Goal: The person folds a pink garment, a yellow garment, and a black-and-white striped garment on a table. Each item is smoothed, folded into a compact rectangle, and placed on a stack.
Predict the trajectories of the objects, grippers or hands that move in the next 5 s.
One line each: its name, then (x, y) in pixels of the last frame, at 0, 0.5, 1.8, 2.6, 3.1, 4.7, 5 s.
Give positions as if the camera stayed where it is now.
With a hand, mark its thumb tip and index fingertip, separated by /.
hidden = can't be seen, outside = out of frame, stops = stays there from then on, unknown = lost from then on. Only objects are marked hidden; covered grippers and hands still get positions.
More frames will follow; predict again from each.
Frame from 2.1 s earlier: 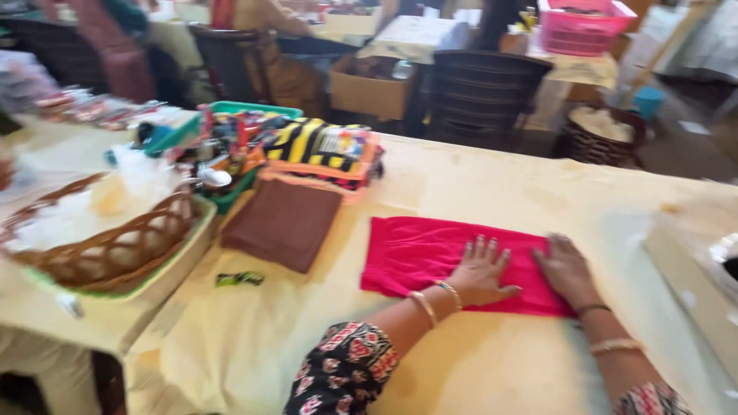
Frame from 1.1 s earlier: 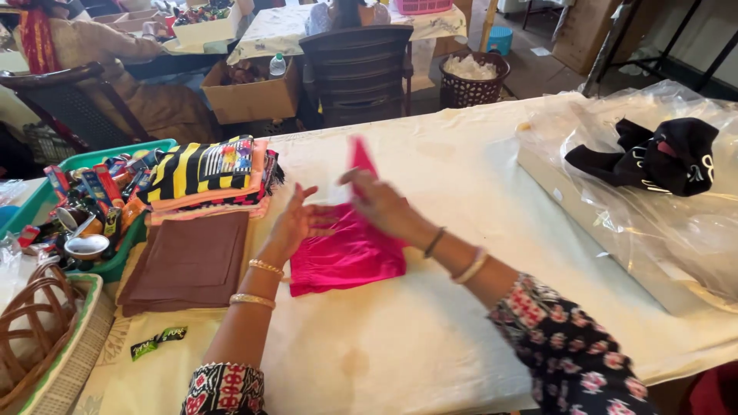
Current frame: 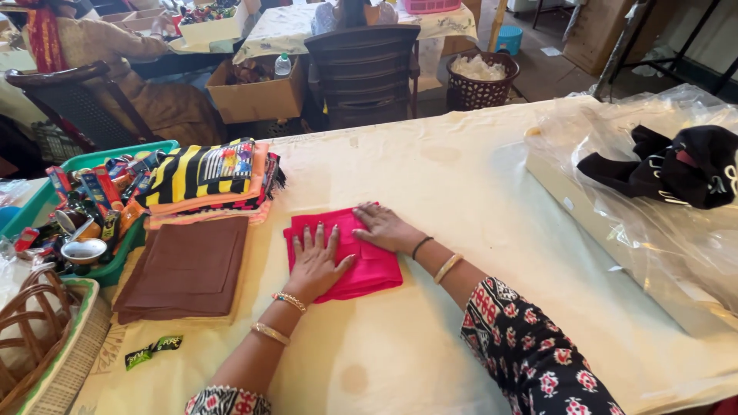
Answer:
pink garment: (344, 254) (345, 251) (339, 240) (176, 240) (183, 254) hidden hidden
left hand: (355, 258)/(335, 224) (348, 251)/(333, 224) (328, 235)/(329, 230) (165, 229)/(155, 196) (158, 238)/(152, 223) unknown
right hand: (357, 235)/(356, 210) (362, 267)/(359, 232) (352, 226)/(335, 183) (254, 232)/(237, 187) (234, 261)/(231, 220) (550, 366)/(550, 308) (608, 397)/(617, 349)

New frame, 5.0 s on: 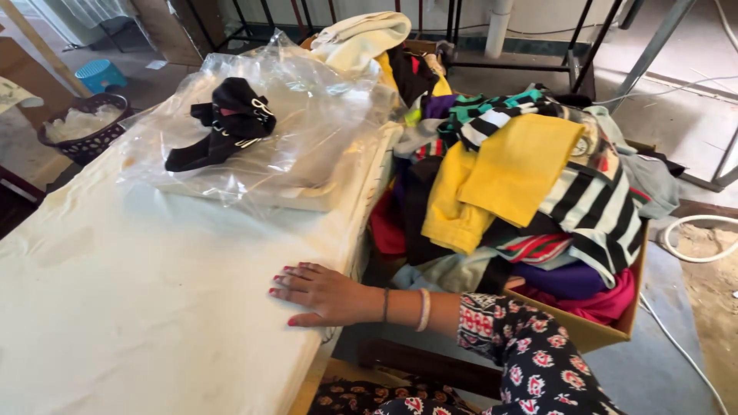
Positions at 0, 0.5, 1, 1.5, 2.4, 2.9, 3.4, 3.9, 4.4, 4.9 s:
yellow cargo pants: (502, 175) (525, 169) (406, 207) (129, 293) (100, 370) (17, 371) outside outside (119, 393) (115, 391)
left hand: (134, 294)/(122, 266) (464, 230)/(491, 202) (378, 131)/(371, 112) outside outside outside outside outside outside (117, 411)/(87, 385)
right hand: (292, 326)/(273, 291) (304, 299)/(293, 274) (313, 305)/(298, 278) (248, 249)/(225, 231) (133, 293)/(98, 276) (138, 254)/(138, 239) (212, 237)/(203, 239) (220, 234)/(214, 244) (178, 251)/(173, 234) (176, 244)/(168, 235)

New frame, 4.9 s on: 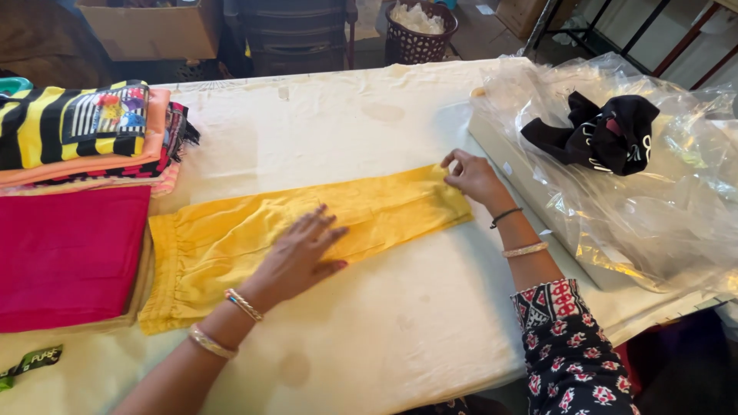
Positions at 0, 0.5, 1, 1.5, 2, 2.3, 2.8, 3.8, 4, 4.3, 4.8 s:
yellow cargo pants: (317, 228) (309, 241) (308, 233) (290, 237) (288, 232) (289, 235) (291, 234) (281, 234) (302, 239) stops
left hand: (342, 261)/(341, 224) (365, 275)/(366, 221) (326, 240)/(335, 231) outside/(10, 198) (338, 244)/(324, 202) (341, 260)/(337, 219) (340, 260)/(337, 218) (337, 261)/(324, 234) (314, 246)/(295, 208) (165, 229)/(113, 216) (131, 229)/(106, 193)
right hand: (445, 179)/(445, 167) (426, 163)/(424, 163) (432, 176)/(438, 171) (464, 163)/(476, 158) (352, 237)/(343, 210) (428, 188)/(436, 165) (386, 215)/(388, 183) (337, 218)/(326, 190) (373, 206)/(370, 177) (425, 191)/(430, 162) (438, 185)/(438, 171)

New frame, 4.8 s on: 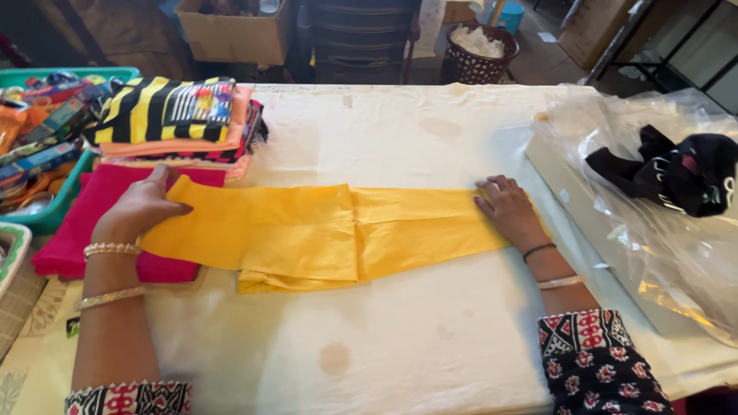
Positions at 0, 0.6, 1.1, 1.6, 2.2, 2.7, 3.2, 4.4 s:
yellow cargo pants: (340, 234) (395, 224) (382, 227) (385, 229) (379, 232) (376, 228) (380, 233) (382, 232)
left hand: (192, 209)/(175, 175) (467, 164)/(466, 124) (334, 197)/(328, 185) (342, 235)/(331, 199) (344, 238)/(358, 210) (382, 281)/(390, 235) (323, 253)/(299, 214) (302, 223)/(278, 190)
right hand: (478, 199)/(479, 185) (502, 169)/(470, 172) (495, 192)/(499, 163) (519, 196)/(521, 177) (494, 198)/(498, 191) (400, 252)/(389, 218) (483, 206)/(495, 183) (500, 190)/(510, 182)

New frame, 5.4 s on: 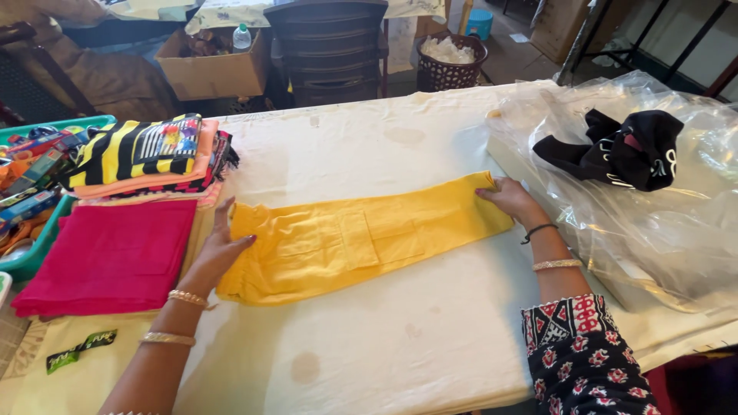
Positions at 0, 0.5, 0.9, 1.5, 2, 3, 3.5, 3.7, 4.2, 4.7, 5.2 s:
yellow cargo pants: (357, 239) (350, 236) (360, 230) (330, 231) (331, 234) (320, 235) (326, 235) (329, 235) (334, 229) (326, 234) (325, 234)
left hand: (253, 236)/(235, 206) (238, 234)/(243, 203) (360, 219)/(354, 194) (359, 198)/(360, 182) (345, 216)/(353, 192) (368, 226)/(361, 191) (353, 230)/(339, 194) (331, 219)/(327, 192) (344, 219)/(341, 193) (354, 219)/(345, 189) (355, 221)/(355, 196)
right hand: (475, 192)/(483, 188) (473, 192)/(486, 179) (475, 198)/(480, 174) (429, 177)/(415, 165) (416, 203)/(408, 196) (402, 232)/(394, 199) (406, 225)/(407, 192) (406, 224)/(411, 194) (413, 223)/(405, 198) (386, 252)/(377, 220) (393, 226)/(394, 214)

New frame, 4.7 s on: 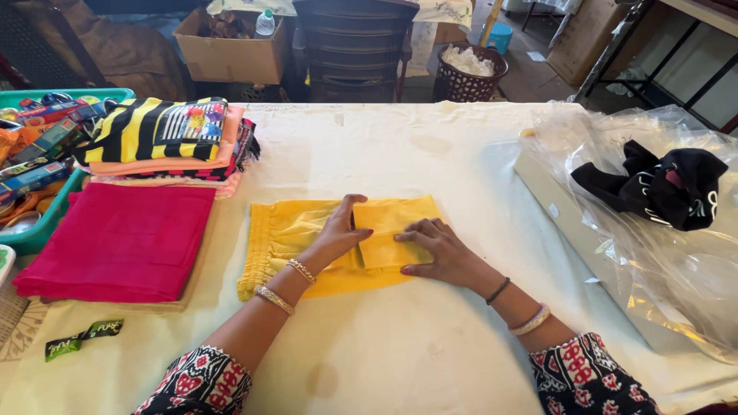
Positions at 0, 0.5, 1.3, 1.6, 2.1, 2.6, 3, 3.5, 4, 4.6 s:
yellow cargo pants: (344, 247) (342, 246) (345, 245) (340, 245) (345, 248) (347, 245) (338, 245) (336, 242) (308, 245) (304, 252)
left hand: (371, 233)/(365, 201) (373, 235)/(375, 210) (369, 235)/(370, 215) (367, 233)/(363, 208) (386, 247)/(373, 208) (369, 220)/(368, 206) (371, 249)/(366, 218) (350, 218)/(361, 212) (286, 223)/(289, 185) (293, 197)/(281, 177)
right hand: (406, 272)/(399, 238) (414, 246)/(415, 233) (425, 230)/(422, 205) (417, 244)/(420, 211) (424, 231)/(427, 203) (426, 228)/(431, 205) (426, 243)/(436, 218) (395, 216)/(401, 183) (357, 202)/(349, 202) (332, 245)/(331, 218)

